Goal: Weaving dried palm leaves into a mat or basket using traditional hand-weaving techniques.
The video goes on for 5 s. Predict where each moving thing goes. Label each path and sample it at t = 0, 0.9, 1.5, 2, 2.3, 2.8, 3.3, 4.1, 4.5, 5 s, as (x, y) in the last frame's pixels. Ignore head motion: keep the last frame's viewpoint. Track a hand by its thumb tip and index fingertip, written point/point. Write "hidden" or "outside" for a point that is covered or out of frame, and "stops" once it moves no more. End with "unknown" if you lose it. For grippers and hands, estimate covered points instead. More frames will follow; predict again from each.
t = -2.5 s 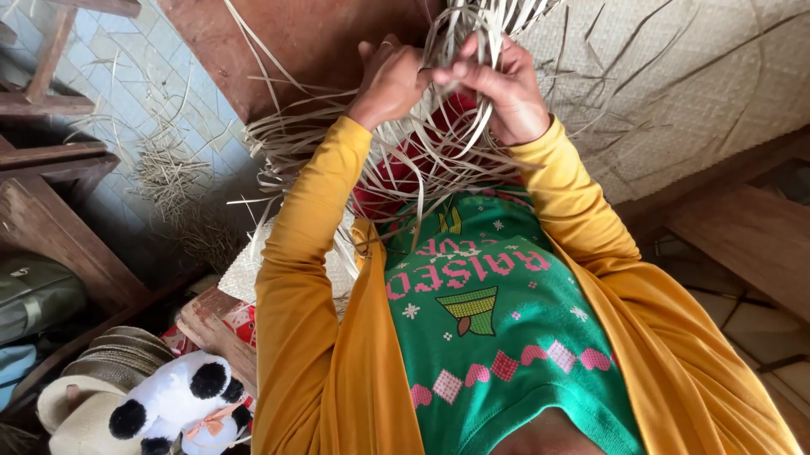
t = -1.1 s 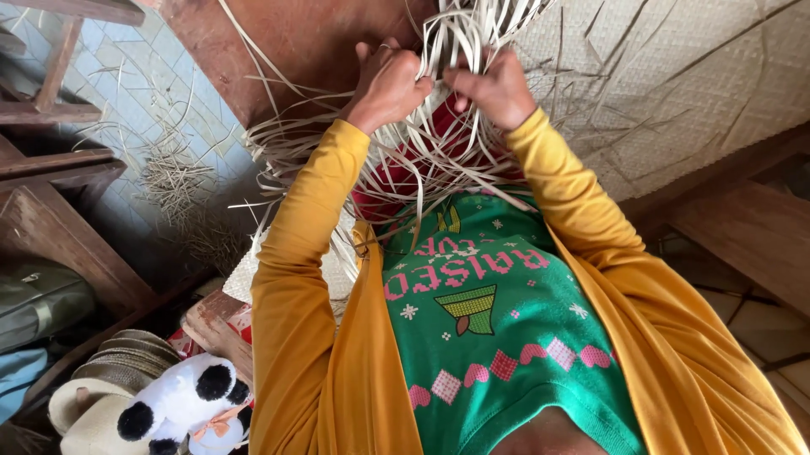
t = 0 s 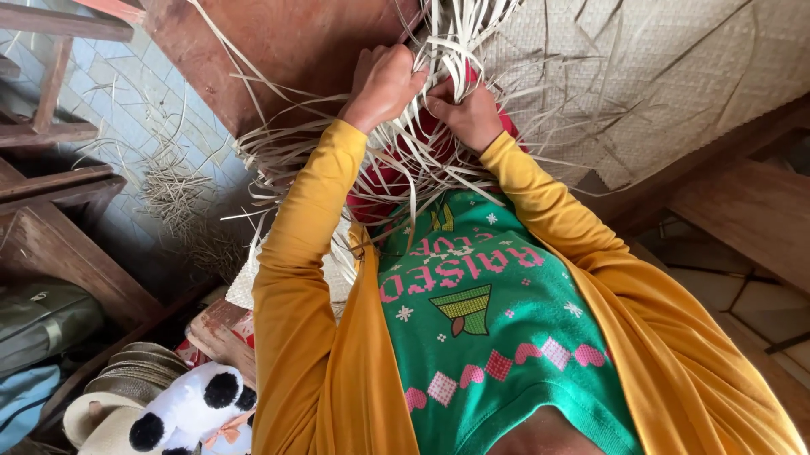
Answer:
woven palm leaf mat with loose strands: (425, 99) (426, 102) (433, 87) (433, 89) (430, 93) (433, 96) (436, 86) (436, 92) (444, 85) (447, 72)
left hand: (427, 70)/(403, 77) (429, 72)/(414, 81) (428, 77)/(417, 83) (426, 81)/(417, 76) (427, 67)/(417, 75) (439, 77)/(426, 73) (430, 80)/(423, 78) (433, 72)/(428, 67) (440, 74)/(435, 78) (447, 61)/(446, 64)
right hand: (424, 101)/(429, 99) (430, 94)/(435, 92) (455, 45)/(449, 55) (430, 58)/(438, 57) (431, 100)/(435, 103) (437, 91)/(439, 97) (443, 42)/(499, 33) (447, 92)/(448, 99) (497, 87)/(502, 82) (453, 91)/(452, 34)

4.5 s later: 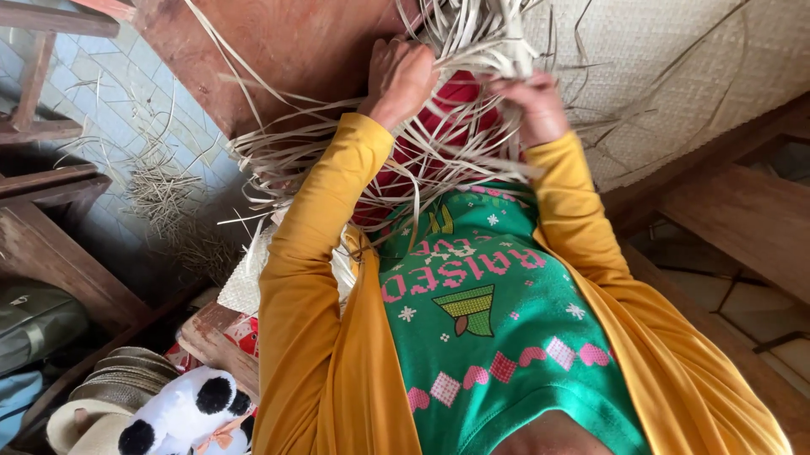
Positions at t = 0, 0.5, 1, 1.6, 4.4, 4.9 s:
woven palm leaf mat with loose strands: (438, 83) (438, 72) (453, 77) (452, 76) (424, 99) (424, 99)
left hand: (434, 72)/(430, 76) (441, 59)/(440, 62) (435, 76)/(437, 52) (423, 77)/(443, 49) unknown
right hand: (493, 85)/(497, 80) (450, 89)/(449, 32) (499, 92)/(534, 78) (523, 101)/(529, 73) (673, 129)/(656, 138) (528, 69)/(523, 70)

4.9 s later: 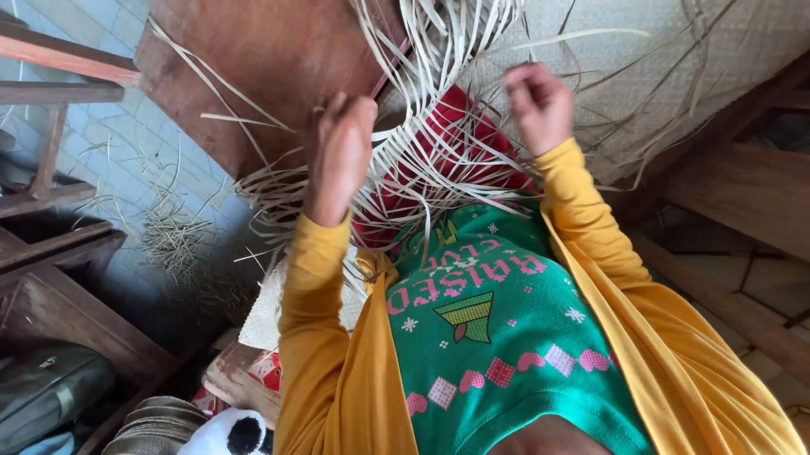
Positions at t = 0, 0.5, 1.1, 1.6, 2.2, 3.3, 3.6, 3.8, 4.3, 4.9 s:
woven palm leaf mat with loose strands: (405, 129) (388, 132) (389, 128) (384, 129) (393, 135) (423, 108) (422, 108) (421, 102) (424, 109) (419, 109)
left hand: (368, 113)/(369, 116) (368, 129)/(377, 125) (364, 127)/(371, 120) (347, 135)/(342, 116) (187, 112)/(156, 92) (419, 86)/(421, 84) (432, 70)/(427, 66) (384, 34)/(388, 25) (180, 237)/(137, 216) (446, 121)/(444, 104)
right hand: (510, 84)/(506, 85) (400, 114)/(383, 102) (389, 99)/(378, 96) (391, 109)/(390, 116) (465, 50)/(470, 55) (432, 96)/(435, 85) (435, 89)/(445, 94) (435, 90)/(439, 89) (440, 95)/(435, 91) (440, 87)/(438, 91)

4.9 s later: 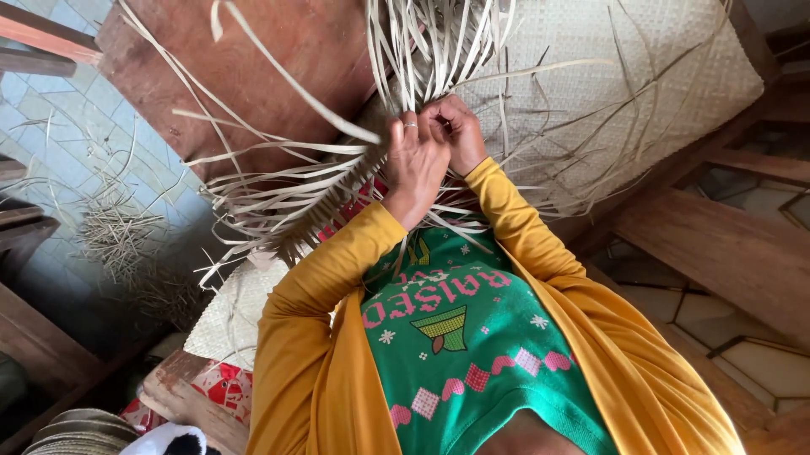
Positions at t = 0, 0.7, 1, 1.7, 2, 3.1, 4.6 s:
woven palm leaf mat with loose strands: (402, 131) (389, 144) (383, 143) (398, 140) (398, 137) (382, 134) (371, 150)
left hand: (428, 146)/(427, 129) (414, 149)/(408, 147) (218, 176)/(214, 166) (388, 146)/(377, 138) (381, 153)/(383, 138) (344, 143)/(362, 133) (362, 122)/(356, 130)
right hand: (425, 114)/(423, 117) (423, 121)/(418, 123) (422, 117)/(419, 120) (413, 100)/(402, 100) (401, 91)/(400, 78) unknown

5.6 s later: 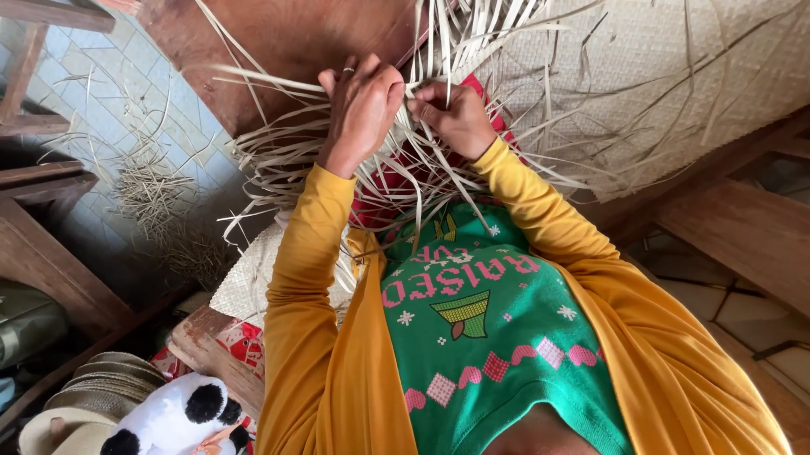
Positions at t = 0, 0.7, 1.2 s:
right hand: (407, 107)/(409, 114) (430, 66)/(420, 68) (414, 67)/(414, 73)

